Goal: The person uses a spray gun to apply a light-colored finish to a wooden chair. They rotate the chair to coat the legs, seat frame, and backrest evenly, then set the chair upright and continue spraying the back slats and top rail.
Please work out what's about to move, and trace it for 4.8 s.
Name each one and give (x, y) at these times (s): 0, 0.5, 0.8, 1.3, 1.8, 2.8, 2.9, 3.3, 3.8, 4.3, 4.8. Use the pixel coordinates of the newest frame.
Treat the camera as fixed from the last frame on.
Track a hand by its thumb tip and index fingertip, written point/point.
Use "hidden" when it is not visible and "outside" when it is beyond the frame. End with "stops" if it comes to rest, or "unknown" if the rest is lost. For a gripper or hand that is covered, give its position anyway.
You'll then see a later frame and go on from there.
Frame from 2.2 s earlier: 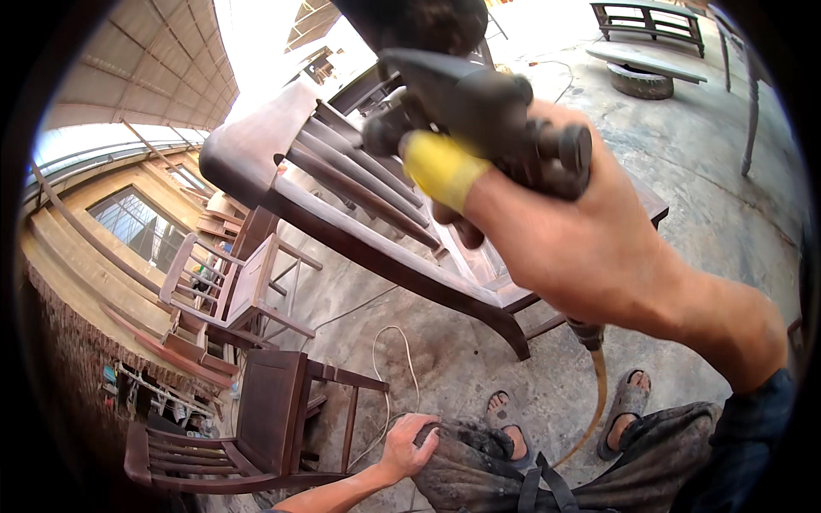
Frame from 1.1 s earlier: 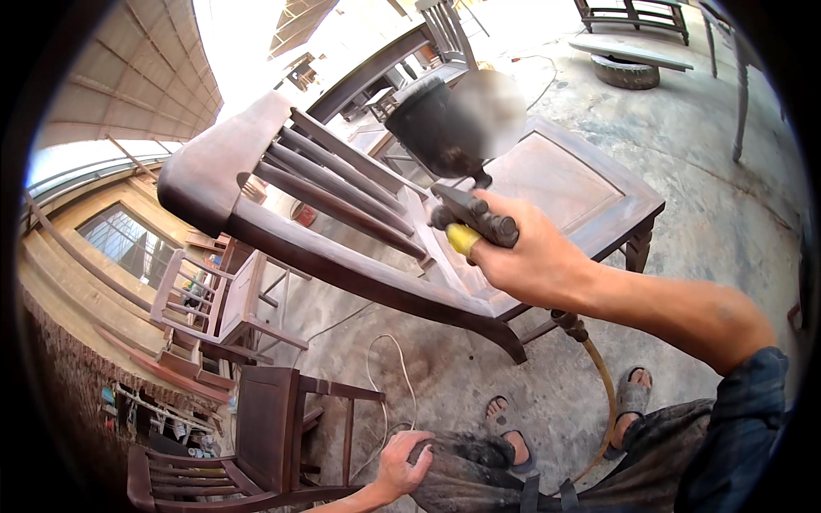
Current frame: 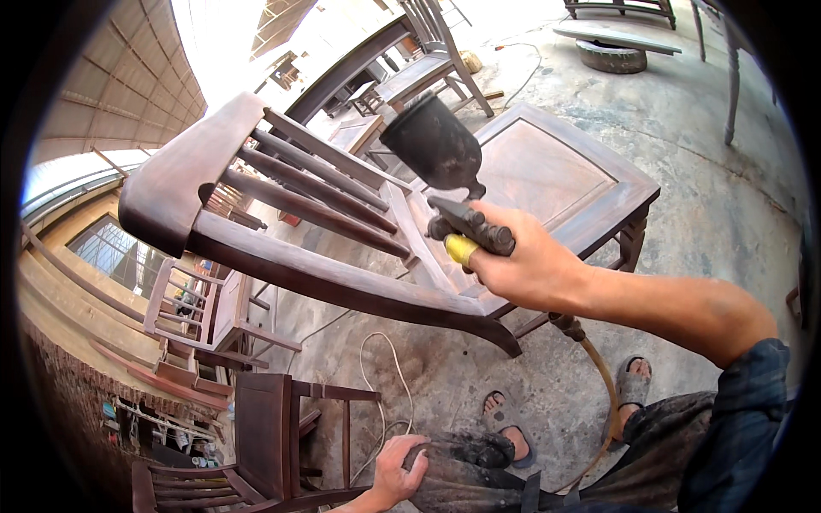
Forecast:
spray gun with black cup and air hose: (459, 212) (366, 108) (336, 70) (424, 181) (323, 61) (352, 91) (362, 104) (414, 151) (350, 90) (339, 90) (409, 151)
right hand: (456, 247)/(456, 237) (356, 155)/(373, 165) (324, 122)/(340, 137) (418, 213)/(428, 212) (311, 106)/(328, 129) (339, 124)/(351, 131) (349, 134)/(363, 140) (406, 171)/(415, 173) (338, 123)/(352, 131) (328, 119)/(342, 123) (399, 171)/(408, 170)

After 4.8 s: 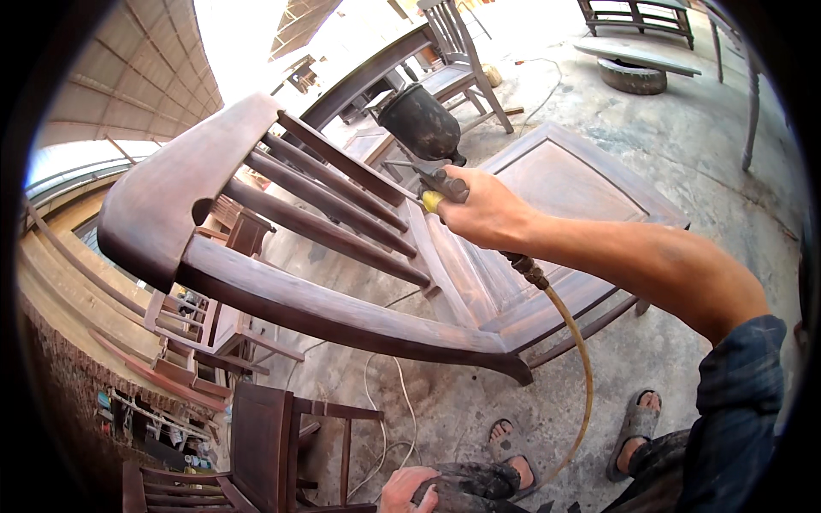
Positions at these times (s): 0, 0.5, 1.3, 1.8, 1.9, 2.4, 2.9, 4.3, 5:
spray gun with black cup and air hose: (439, 173) (360, 79) (467, 288) (628, 345) (633, 372) (649, 443) (678, 502) outside (585, 430)
wooden slat-back chair with pale seat: (417, 256) (417, 256) (417, 256) (417, 256) (417, 256) (510, 256) (519, 233) stops
left hand: (434, 490)/(434, 475) (435, 492)/(434, 476) (436, 487)/(437, 471) (434, 351)/(451, 345) (425, 327)/(448, 324) (504, 297)/(547, 287) (529, 387)/(529, 372) (501, 422)/(496, 413) (496, 431)/(489, 418)
right hand: (427, 195)/(436, 194) (345, 124)/(358, 136) (463, 362)/(443, 302) (602, 416)/(603, 357) (600, 439)/(609, 385) (607, 497)/(626, 450) outside/(660, 508) outside/(647, 504) (547, 474)/(575, 433)

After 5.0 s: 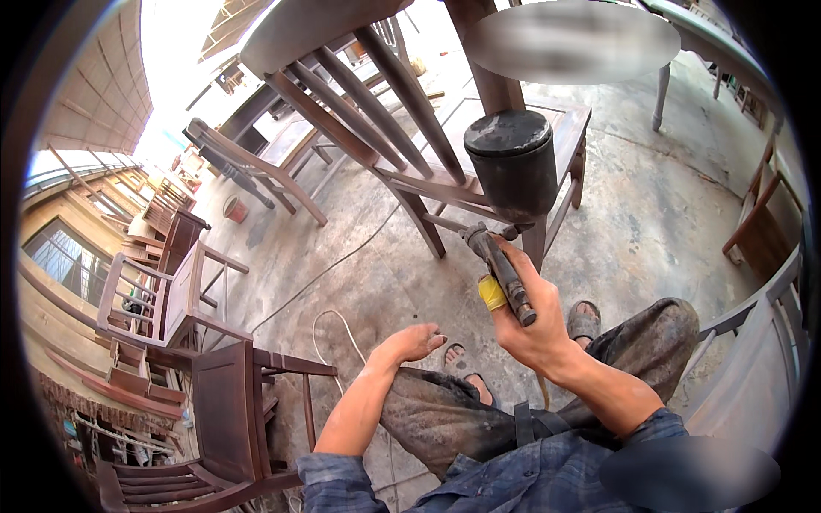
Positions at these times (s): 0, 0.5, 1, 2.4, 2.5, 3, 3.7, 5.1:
spray gun with black cup and air hose: (503, 237) (485, 148) (487, 237) (438, 213) (440, 218) (368, 113) (446, 225) (406, 209)
right hand: (490, 293)/(495, 237) (453, 221)/(463, 135) (476, 290)/(481, 235) (428, 257)/(430, 208) (431, 258)/(434, 210) (354, 188)/(352, 114) (434, 263)/(437, 219) (397, 242)/(399, 203)

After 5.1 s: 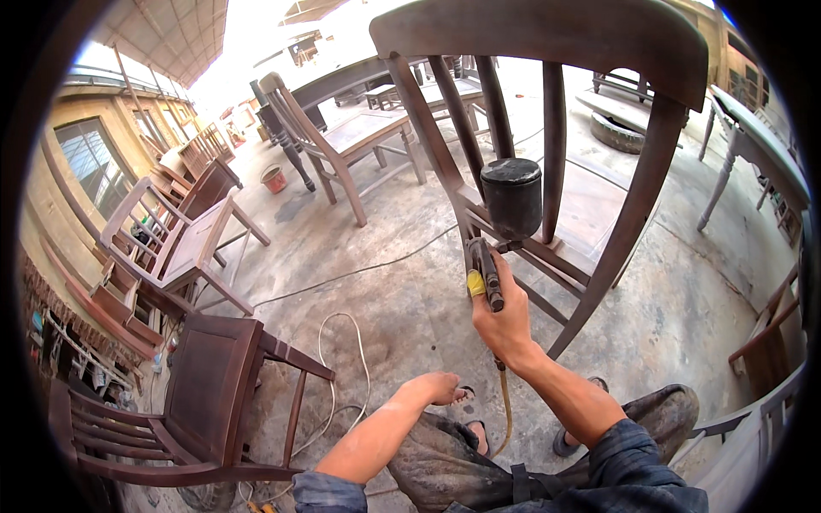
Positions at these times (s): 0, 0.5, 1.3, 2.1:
spray gun with black cup and air hose: (494, 250) (464, 116) (618, 365) (635, 359)
left hand: (463, 395)/(452, 390) (456, 392)/(441, 390) (614, 227)/(536, 150) (507, 309)/(509, 285)
right hand: (474, 280)/(489, 242) (433, 185)/(454, 115) (593, 400)/(614, 366) (614, 393)/(630, 360)

